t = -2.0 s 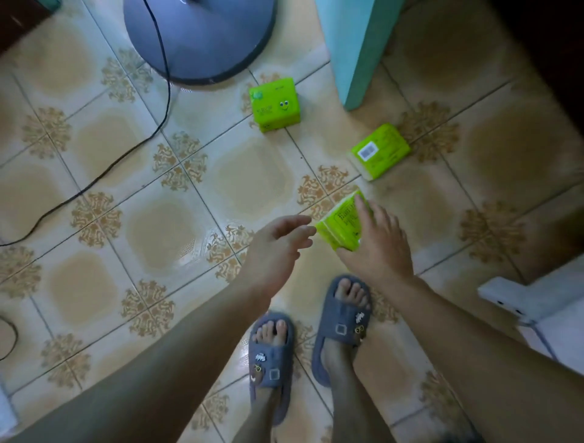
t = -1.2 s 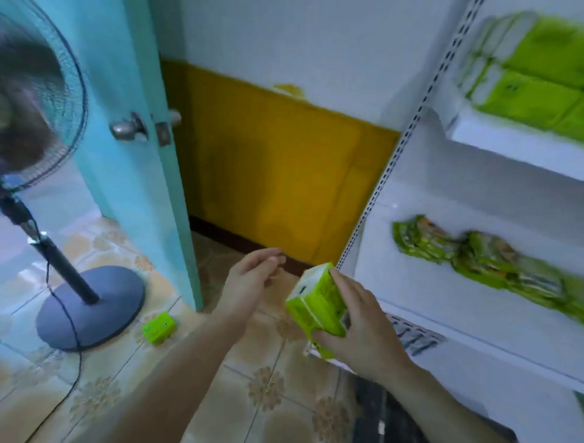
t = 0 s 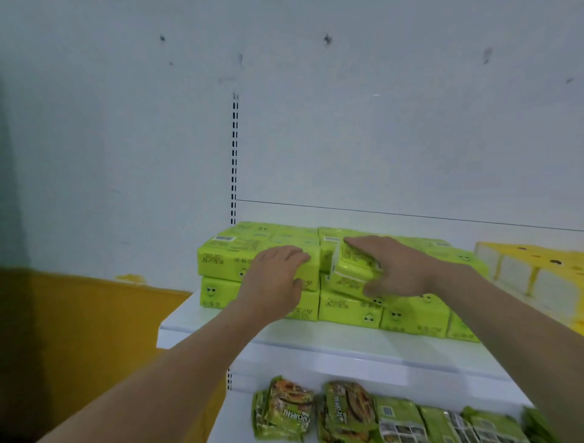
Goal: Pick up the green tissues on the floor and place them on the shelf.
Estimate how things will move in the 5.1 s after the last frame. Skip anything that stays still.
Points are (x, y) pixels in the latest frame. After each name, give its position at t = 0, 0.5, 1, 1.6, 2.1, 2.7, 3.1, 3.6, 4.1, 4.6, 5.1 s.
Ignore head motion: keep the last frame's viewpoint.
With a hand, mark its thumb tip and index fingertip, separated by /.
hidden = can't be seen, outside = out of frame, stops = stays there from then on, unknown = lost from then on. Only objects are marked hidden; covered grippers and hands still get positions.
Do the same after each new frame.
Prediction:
green tissue pack: outside outside outside outside outside outside outside outside outside outside (424, 277)
left hand: (299, 279)/(307, 251) (301, 280)/(306, 256) (96, 342)/(108, 315) outside outside outside outside outside outside (126, 434)/(141, 416) (353, 282)/(357, 265)
right hand: (362, 290)/(345, 234) (347, 285)/(326, 244) (134, 350)/(117, 322) outside outside outside outside outside outside outside/(211, 382) (410, 318)/(432, 234)

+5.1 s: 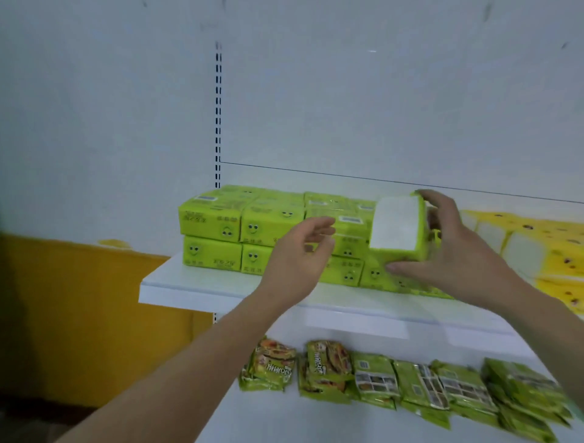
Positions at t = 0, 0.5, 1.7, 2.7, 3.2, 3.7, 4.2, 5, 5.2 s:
left hand: (333, 238)/(337, 222) (351, 236)/(356, 216) outside outside outside outside outside outside outside
right hand: (386, 270)/(412, 191) (392, 260)/(375, 209) outside outside outside outside outside outside outside

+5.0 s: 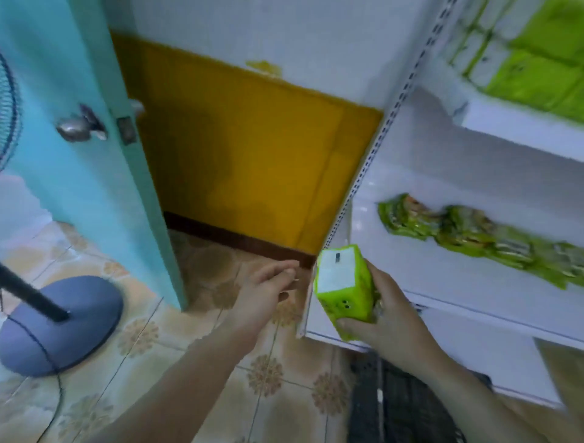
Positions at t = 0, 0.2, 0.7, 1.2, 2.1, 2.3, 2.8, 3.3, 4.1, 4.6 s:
green tissue pack: (345, 290) (559, 319) outside outside outside outside outside stops
green tissue pack: (557, 27) (557, 27) (557, 27) (557, 27) (557, 27) (557, 27) (557, 27) (565, 23) outside outside
left hand: (292, 271)/(302, 265) (471, 275)/(483, 269) outside outside outside outside outside outside outside outside
right hand: (334, 317)/(357, 253) (543, 353)/outside outside outside outside outside outside outside outside outside

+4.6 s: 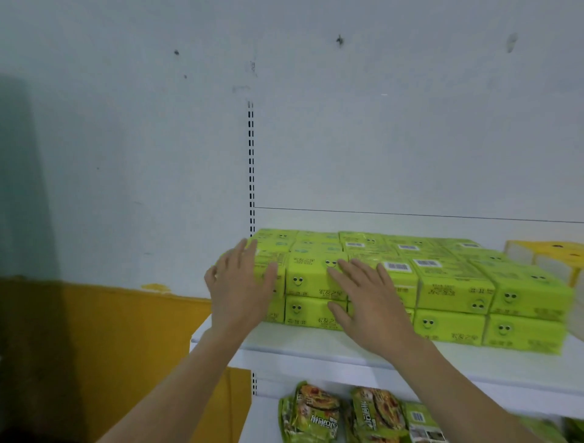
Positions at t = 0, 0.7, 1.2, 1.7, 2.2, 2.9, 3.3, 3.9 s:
left hand: (274, 259)/(253, 238) (228, 237)/(242, 244) (242, 243)/(260, 251) (256, 234)/(253, 214) (304, 282)/(297, 240) (383, 313)/(389, 249) (446, 312)/(437, 251) (473, 310)/(469, 264)
right hand: (330, 304)/(332, 275) (306, 282)/(318, 252) (302, 280)/(319, 259) (334, 277)/(350, 253) (342, 283)/(355, 257) (411, 295)/(422, 255) (488, 301)/(508, 267) (524, 285)/(526, 268)

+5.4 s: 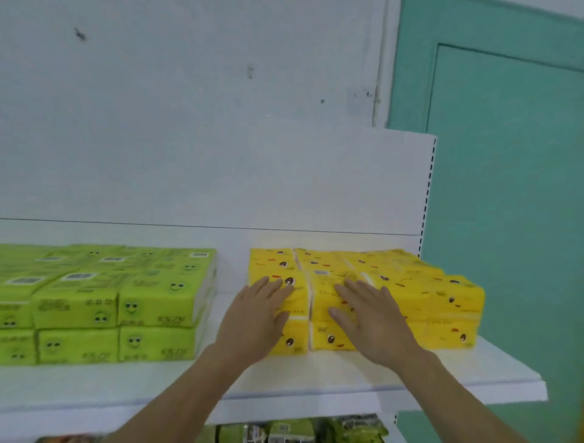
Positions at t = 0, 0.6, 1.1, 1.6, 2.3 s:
left hand: (291, 308)/(293, 279) (321, 271)/(313, 263) (328, 252)/(311, 243) (333, 259)/(313, 255) (365, 247)/(354, 235)
right hand: (338, 309)/(335, 280) (341, 272)/(342, 258) (341, 254)/(347, 245) (351, 257)/(357, 257) (427, 252)/(427, 243)

